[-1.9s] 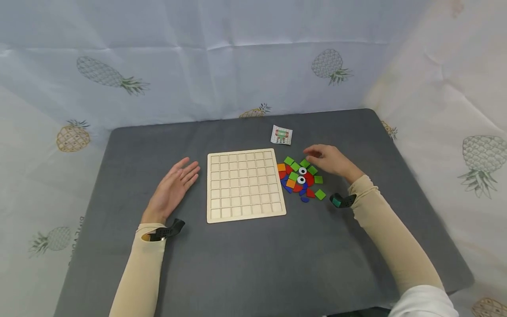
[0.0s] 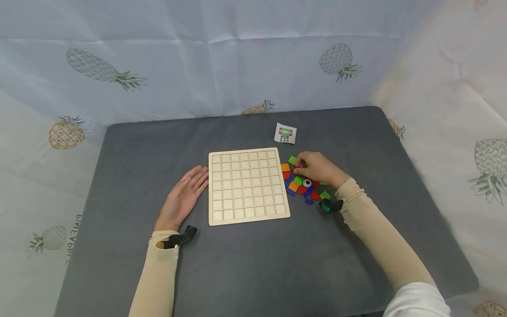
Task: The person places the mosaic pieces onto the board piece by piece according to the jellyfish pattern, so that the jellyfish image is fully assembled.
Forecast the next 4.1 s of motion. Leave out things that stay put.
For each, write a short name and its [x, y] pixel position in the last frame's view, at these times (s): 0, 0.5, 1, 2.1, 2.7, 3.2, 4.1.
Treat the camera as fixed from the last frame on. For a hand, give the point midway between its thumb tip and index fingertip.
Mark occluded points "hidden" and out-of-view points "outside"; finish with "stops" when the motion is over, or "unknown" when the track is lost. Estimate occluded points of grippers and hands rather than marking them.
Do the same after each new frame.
red quarter-circle tile: [299, 166] [290, 152] [278, 147] [263, 158] [263, 163] stops
left hand: [193, 171] [193, 171] [193, 171] [200, 173] [216, 186] unknown
right hand: [296, 170] [290, 153] [280, 147] [264, 156] [263, 160] [263, 161] [283, 154]

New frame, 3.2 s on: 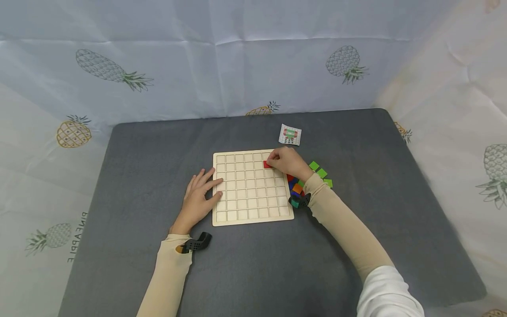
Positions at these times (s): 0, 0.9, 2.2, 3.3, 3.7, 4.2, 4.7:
green square tile: [298, 162] [298, 162] [298, 162] [299, 161] [295, 160] [279, 150] [264, 154]
right hand: [267, 163] [288, 155] [304, 176] [299, 163] [298, 157] [280, 148] [264, 150]

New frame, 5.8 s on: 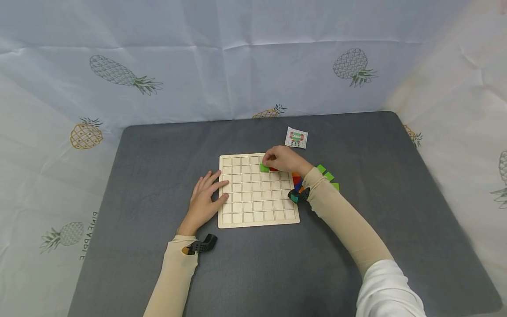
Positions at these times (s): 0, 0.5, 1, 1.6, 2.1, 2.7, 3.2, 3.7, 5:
green square tile: [311, 172] [311, 172] [311, 172] [311, 172] [311, 172] [311, 172] [311, 171] [310, 168] [275, 148]
right hand: [264, 165] [263, 165] [270, 158] [297, 159] [309, 165] [310, 172] [309, 172] [310, 166] [278, 146]

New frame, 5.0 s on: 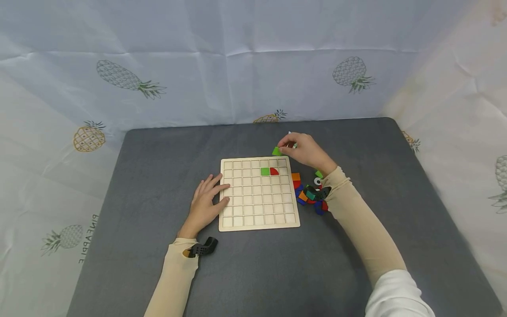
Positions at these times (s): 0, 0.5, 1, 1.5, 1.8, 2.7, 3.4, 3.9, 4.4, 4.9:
green square tile: [276, 151] [263, 154] [257, 163] [255, 169] stops
right hand: [279, 149] [265, 151] [256, 159] [254, 164] [254, 167] [260, 160] [293, 154] [313, 159] [321, 163] [323, 167]

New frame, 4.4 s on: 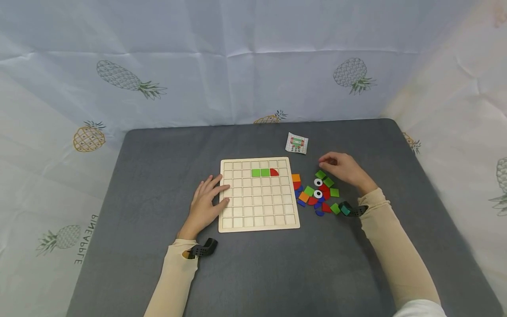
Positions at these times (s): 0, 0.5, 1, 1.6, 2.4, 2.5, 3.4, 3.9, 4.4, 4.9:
green square tile: [321, 174] [321, 174] [320, 175] [319, 173] [301, 159] [298, 157] [265, 149] [252, 157] [246, 168] [246, 172]
right hand: [321, 164] [324, 168] [324, 171] [320, 173] [304, 157] [301, 156] [268, 148] [254, 155] [245, 165] [245, 170]

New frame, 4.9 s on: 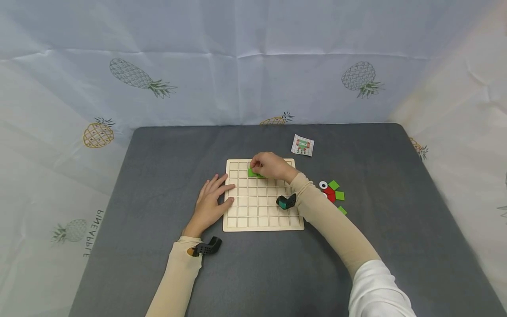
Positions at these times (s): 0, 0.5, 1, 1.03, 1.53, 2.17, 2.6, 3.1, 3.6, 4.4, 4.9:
right hand: [251, 170] [251, 172] [255, 166] [257, 166] [278, 167] [300, 177] [302, 185] [303, 188] [304, 186] [304, 190] [303, 180]

